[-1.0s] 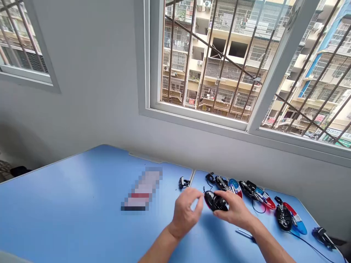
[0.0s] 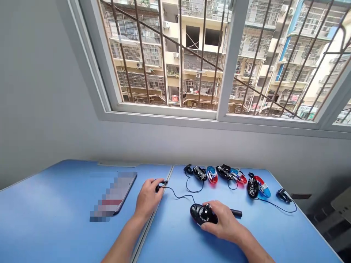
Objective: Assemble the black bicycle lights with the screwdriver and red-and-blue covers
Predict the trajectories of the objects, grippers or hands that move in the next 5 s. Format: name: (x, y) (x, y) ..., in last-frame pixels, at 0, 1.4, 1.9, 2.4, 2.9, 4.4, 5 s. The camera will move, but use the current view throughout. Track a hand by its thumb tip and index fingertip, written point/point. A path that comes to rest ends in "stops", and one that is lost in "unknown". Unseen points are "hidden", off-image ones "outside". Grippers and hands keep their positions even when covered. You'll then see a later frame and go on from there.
black bicycle light with wired switch: (203, 215) (201, 209) stops
black-handled screwdriver: (234, 213) (231, 213) (226, 198) (230, 188) (220, 195) (217, 200) (219, 196)
left hand: (161, 186)/(165, 181) (198, 219)/(199, 207) (197, 218)/(202, 203) (197, 219)/(202, 204) (196, 219)/(201, 204) (199, 223)/(205, 202) (197, 219)/(204, 205)
right hand: (204, 226)/(201, 206) (235, 211)/(232, 210) (226, 188)/(228, 193) (232, 181)/(233, 182) (220, 186)/(218, 183) (216, 195)/(212, 185) (216, 189)/(214, 179)

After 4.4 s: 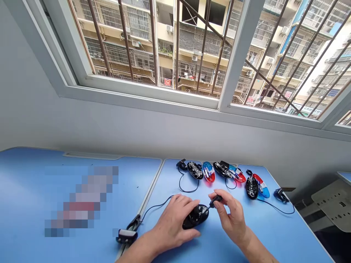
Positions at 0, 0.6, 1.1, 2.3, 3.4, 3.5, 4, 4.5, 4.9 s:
right hand: (218, 203)/(215, 192) (217, 195)/(217, 184) (218, 196)/(214, 186) (218, 198)/(216, 188) (219, 201)/(215, 192) (219, 202)/(214, 192) (221, 200)/(217, 191) (219, 201)/(218, 194) (217, 201)/(218, 193)

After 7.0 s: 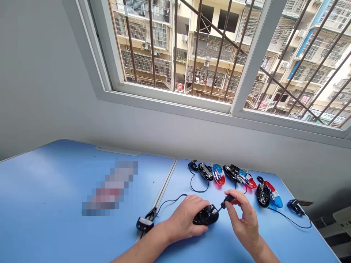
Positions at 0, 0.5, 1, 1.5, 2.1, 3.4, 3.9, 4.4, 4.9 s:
left hand: (203, 230)/(210, 213) (203, 227)/(210, 212) (202, 227)/(210, 211) (202, 226)/(210, 211) (202, 226)/(210, 212) (200, 226)/(209, 213) (201, 225)/(209, 212) (198, 224)/(210, 211) (198, 224)/(210, 209)

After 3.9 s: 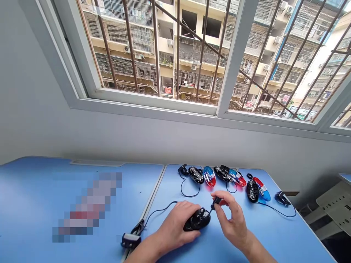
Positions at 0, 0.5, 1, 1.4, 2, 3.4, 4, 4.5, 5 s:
left hand: (194, 231)/(201, 216) (191, 230)/(201, 215) (190, 231)/(201, 213) (191, 231)/(202, 215) (192, 231)/(203, 214) (194, 231)/(202, 217) (169, 211)/(178, 187) (109, 183)/(110, 178) (92, 174)/(93, 170)

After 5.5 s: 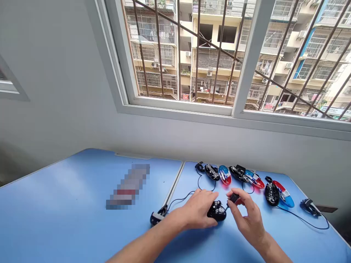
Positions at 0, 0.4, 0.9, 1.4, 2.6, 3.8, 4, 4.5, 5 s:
black-handled screwdriver: (232, 199) (233, 195) (234, 193) (232, 193) (232, 193) (240, 196) (240, 196) (238, 196) (249, 198)
left hand: (216, 227)/(219, 204) (213, 217)/(217, 208) (213, 217)/(217, 208) (213, 219)/(217, 209) (212, 219)/(217, 209) (212, 218)/(216, 209) stops
right hand: (232, 202)/(231, 191) (232, 197)/(232, 188) (239, 195)/(235, 185) (237, 195)/(233, 186) (237, 196)/(234, 183) (244, 196)/(238, 188) (243, 194)/(239, 192) (243, 194)/(237, 190) (254, 199)/(251, 195)

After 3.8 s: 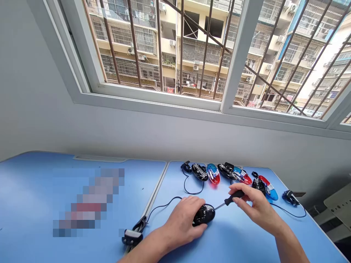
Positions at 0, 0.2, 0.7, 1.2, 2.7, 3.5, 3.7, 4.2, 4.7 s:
black-handled screwdriver: (230, 199) (230, 198) (229, 198) (239, 198) (213, 184) (214, 187) (214, 187) (213, 187) (226, 189)
left hand: (200, 225)/(205, 214) (200, 225)/(205, 214) (200, 225)/(205, 214) (200, 223)/(205, 212) (201, 219)/(207, 186) (203, 207)/(201, 214) (203, 211)/(207, 195) (199, 210)/(203, 201) (203, 209)/(200, 211)
right hand: (234, 197)/(229, 190) (233, 196)/(229, 194) (234, 196)/(228, 192) (245, 199)/(241, 194) (213, 179)/(213, 180) (214, 183)/(213, 184) (213, 184)/(212, 184) (213, 184)/(212, 186) (236, 184)/(233, 182)

